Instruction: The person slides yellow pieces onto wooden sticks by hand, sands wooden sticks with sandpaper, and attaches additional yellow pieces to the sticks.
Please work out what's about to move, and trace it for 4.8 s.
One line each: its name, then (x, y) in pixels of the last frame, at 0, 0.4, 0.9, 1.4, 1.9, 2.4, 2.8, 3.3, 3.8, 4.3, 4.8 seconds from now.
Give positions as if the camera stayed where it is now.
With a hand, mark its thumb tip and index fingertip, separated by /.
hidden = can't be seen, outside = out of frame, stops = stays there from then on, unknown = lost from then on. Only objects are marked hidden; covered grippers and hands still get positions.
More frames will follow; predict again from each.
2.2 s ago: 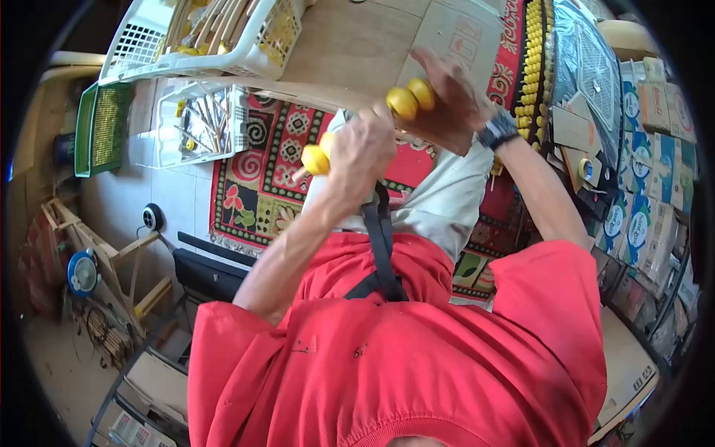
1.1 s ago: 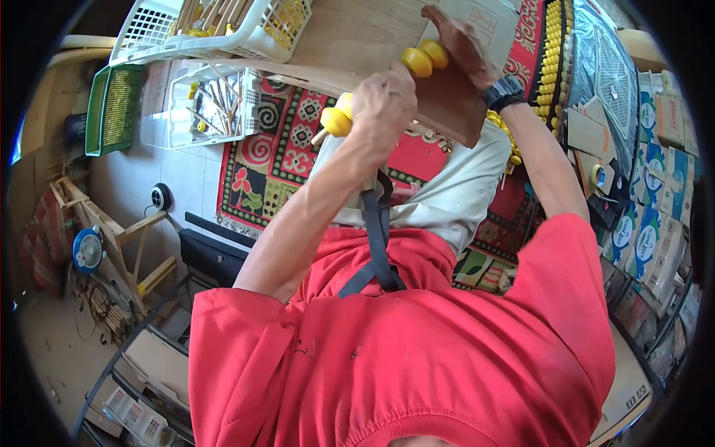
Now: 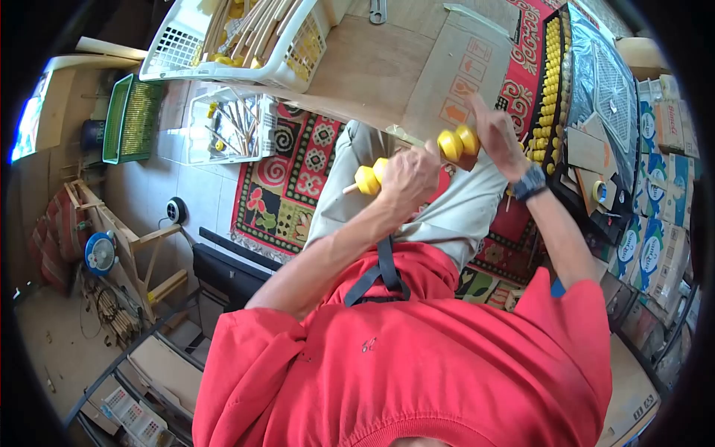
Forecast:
wooden stick with four yellow wheels: (414, 161) (409, 163) (409, 156) (408, 149) (434, 212) (455, 161) (391, 114) (390, 149) (386, 128) (375, 133) (383, 102)
left hand: (426, 159)/(422, 156) (424, 167)/(421, 163) (422, 154)/(415, 151) (422, 146)/(419, 144) (442, 214)/(441, 208) (498, 262)/(428, 158) (461, 187)/(426, 136) (420, 126)/(421, 96) (428, 106)/(416, 92) (421, 130)/(404, 113) (416, 185)/(432, 173)
right hand: (474, 108)/(467, 98) (473, 112)/(465, 95) (469, 106)/(464, 92) (463, 93)/(456, 79) (488, 172)/(488, 161) (465, 242)/(497, 219) (417, 220)/(443, 191) (413, 235)/(428, 197) (392, 223)/(421, 193) (379, 224)/(410, 203) (411, 205)/(441, 184)

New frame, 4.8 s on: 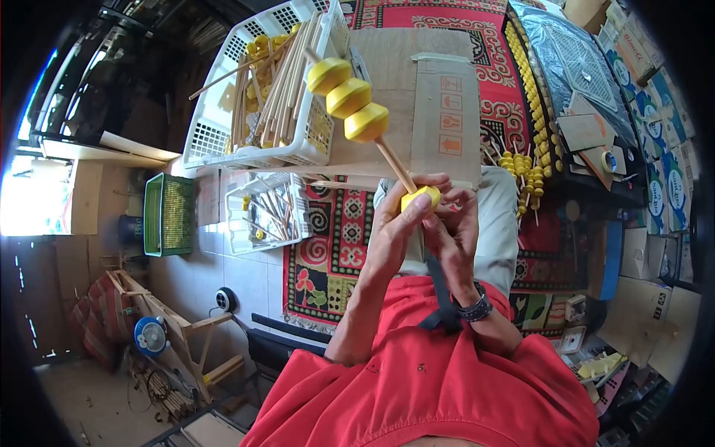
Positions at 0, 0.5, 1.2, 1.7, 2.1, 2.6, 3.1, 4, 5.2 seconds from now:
wooden stick with four yellow wheels: (382, 145) (383, 157) (403, 155) (429, 167) (437, 159) (520, 170) (529, 211) hidden hidden
left hand: (422, 194)/(435, 186) (386, 144)/(407, 149) (421, 160)/(437, 148) (424, 139)/(437, 145) (418, 129)/(449, 142) (503, 174)/(494, 143) (559, 329)/(574, 304) (329, 219)/(286, 208) (272, 94)/(273, 81)
right hand: (428, 216)/(446, 194) (436, 230)/(449, 216) (443, 231)/(450, 219) (450, 238)/(457, 233) (454, 226)/(461, 216) (520, 220)/(515, 213) (531, 227)/(528, 231) (512, 203)/(518, 191) (496, 202)/(500, 185)

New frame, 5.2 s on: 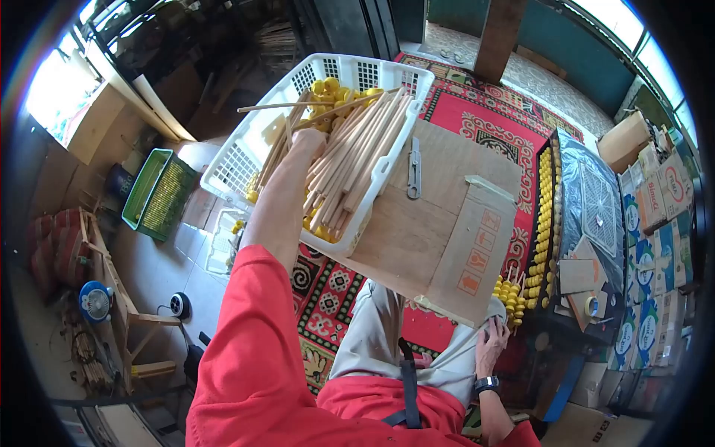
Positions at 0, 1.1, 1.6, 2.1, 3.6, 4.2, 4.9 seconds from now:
yellow plastic wheel: hidden hidden hidden hidden (384, 261) (392, 255) (400, 249)
left hand: (320, 150)/(326, 135) (313, 157)/(319, 133) (322, 164)/(329, 147) (312, 132)/(319, 120) (401, 259)/(378, 228) (418, 226)/(411, 207) (248, 115)/(248, 116)

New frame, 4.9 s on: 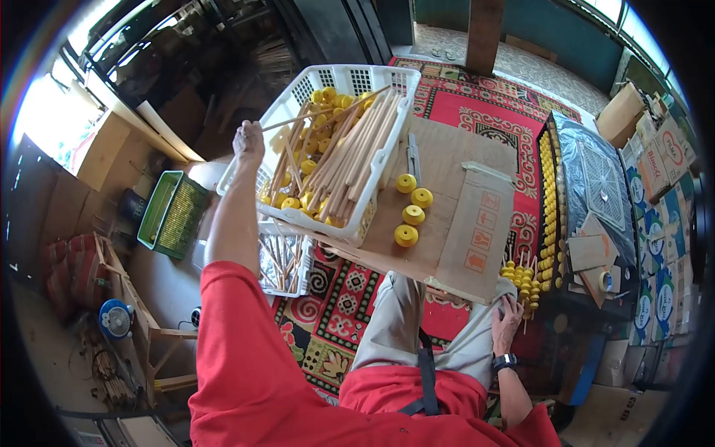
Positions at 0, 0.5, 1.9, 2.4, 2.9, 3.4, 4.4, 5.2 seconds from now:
wooden stick: (304, 116) (326, 224) (427, 299) (432, 293) (442, 316) (468, 306) (460, 306) (425, 313)
yellow plastic wheel: (406, 235) (406, 235) (406, 235) (406, 235) (406, 235) (410, 235) (412, 260) (317, 312)
left hand: (255, 127)/(255, 129) (276, 255)/(269, 241) (430, 303)/(430, 295) (442, 328)/(443, 308) (400, 255)/(389, 238) (412, 235)/(405, 231) (409, 276)/(403, 256) (338, 325)/(302, 316)
right hand: (498, 312)/(506, 299) (508, 315)/(524, 301) (445, 353)/(431, 346) (441, 346)/(436, 337) (456, 365)/(451, 360) (477, 359)/(483, 342) (473, 366)/(473, 354) (452, 389)/(453, 375)

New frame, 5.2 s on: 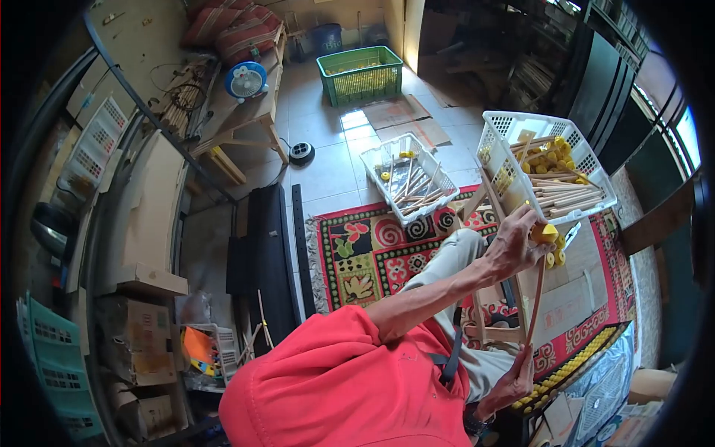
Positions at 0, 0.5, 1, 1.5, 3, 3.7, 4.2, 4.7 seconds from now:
wooden stick: (536, 302) (525, 262) (550, 293) (580, 324) (562, 301) (578, 298) (563, 316) (556, 306)
yellow plastic wheel: (544, 232) (526, 192) (576, 232) (627, 274) (603, 254) (593, 296) (559, 329) (556, 319)
left hand: (549, 248)/(543, 225) (528, 198)/(522, 183) (577, 239)/(577, 225) (622, 294)/(627, 261) (618, 266)/(614, 264) (604, 314)/(601, 311) (571, 307)/(582, 304) (568, 309)/(570, 303)
right hand: (524, 352)/(531, 345) (518, 313)/(531, 302) (531, 339)/(529, 330) (558, 368)/(555, 363) (551, 338)/(547, 329) (555, 345)/(543, 331) (547, 352)/(553, 347) (559, 339)/(561, 339)

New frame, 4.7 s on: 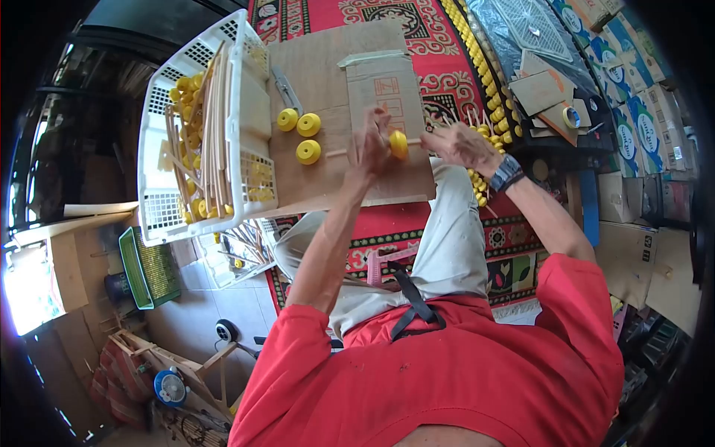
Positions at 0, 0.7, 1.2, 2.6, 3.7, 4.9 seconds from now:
wooden stick: (378, 146) (371, 66) (377, 146) (340, 288) (373, 170) (373, 167)
yellow plastic wheel: (398, 144) (391, 65) (400, 145) (330, 302) (411, 239) (408, 163)
left hand: (387, 119)/(378, 114) (379, 43)/(371, 40) (383, 124)/(378, 113) (363, 296)/(373, 280) (436, 231)/(419, 216) (394, 140)/(388, 136)
right hand: (431, 146)/(432, 142) (412, 70)/(406, 62) (426, 149)/(423, 140) (406, 333)/(383, 351) (419, 256)/(411, 249) (426, 168)/(428, 163)

